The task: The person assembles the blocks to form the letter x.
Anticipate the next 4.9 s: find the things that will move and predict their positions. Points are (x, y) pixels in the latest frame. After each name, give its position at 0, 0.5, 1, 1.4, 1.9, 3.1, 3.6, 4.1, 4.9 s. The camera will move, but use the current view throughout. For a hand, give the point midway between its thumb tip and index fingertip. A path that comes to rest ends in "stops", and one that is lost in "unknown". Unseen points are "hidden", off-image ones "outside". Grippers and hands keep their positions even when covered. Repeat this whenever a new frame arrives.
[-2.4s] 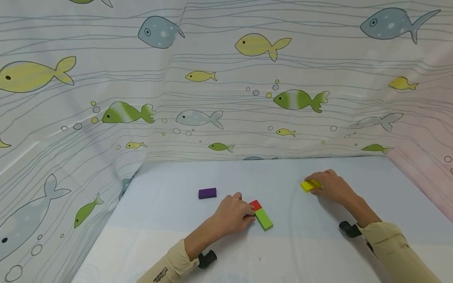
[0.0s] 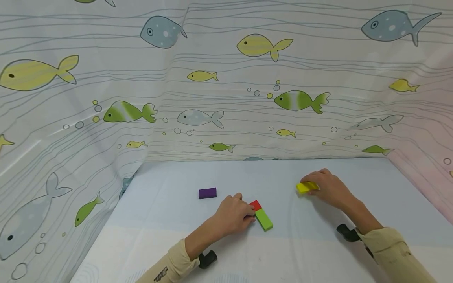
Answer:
yellow rectangular block: (307, 187) (303, 187) (297, 189) (293, 190) (288, 192) (279, 196) (276, 198) (273, 199) (269, 201)

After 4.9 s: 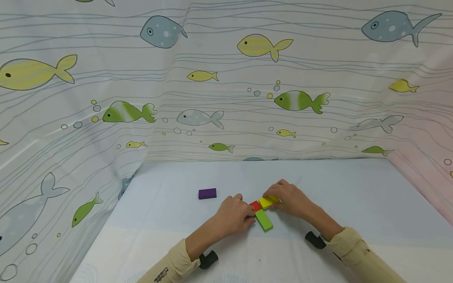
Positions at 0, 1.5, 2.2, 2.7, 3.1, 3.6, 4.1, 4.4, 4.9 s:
right hand: (263, 205) (262, 205) (263, 205) (261, 213) stops

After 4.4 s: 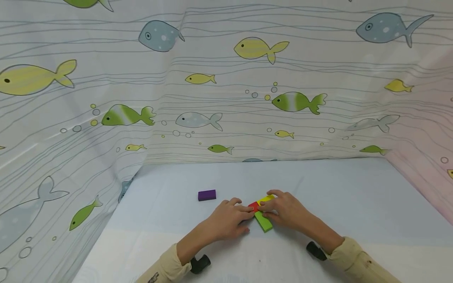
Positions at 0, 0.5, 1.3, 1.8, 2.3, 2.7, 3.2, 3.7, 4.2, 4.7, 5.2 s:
left hand: (249, 222) (249, 223) (241, 213) (227, 201) (217, 198) (213, 197) (209, 198) stops

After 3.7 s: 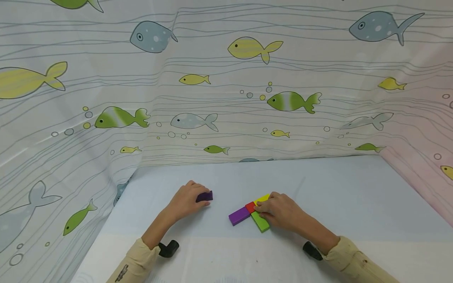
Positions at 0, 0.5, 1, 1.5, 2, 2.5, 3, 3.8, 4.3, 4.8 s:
dark purple rectangular block: (205, 197) (205, 197) (205, 196) (205, 196) (206, 197) (206, 197) (208, 198) (215, 198) (220, 198) (224, 198)
left hand: (204, 199) (205, 200) (205, 199) (204, 199) (203, 199) (203, 199) (204, 200) (210, 199) (216, 199) (219, 198)

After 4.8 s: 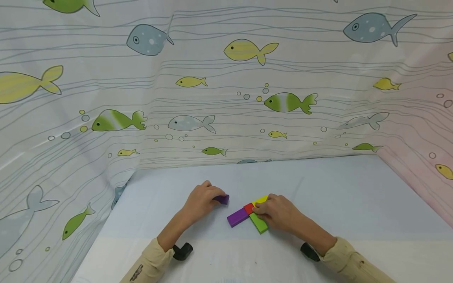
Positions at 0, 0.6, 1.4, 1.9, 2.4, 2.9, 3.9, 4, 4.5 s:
dark purple rectangular block: (222, 199) (226, 198) (231, 198) (234, 199) (237, 200) (239, 201) (240, 202) (240, 202) (237, 206)
left hand: (217, 200) (222, 200) (226, 199) (229, 199) (232, 200) (235, 201) stops

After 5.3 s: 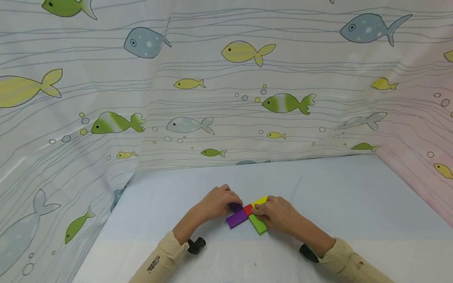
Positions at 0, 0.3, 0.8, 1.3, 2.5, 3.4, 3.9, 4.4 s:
left hand: (231, 207) (232, 206) (236, 201) (237, 202) stops

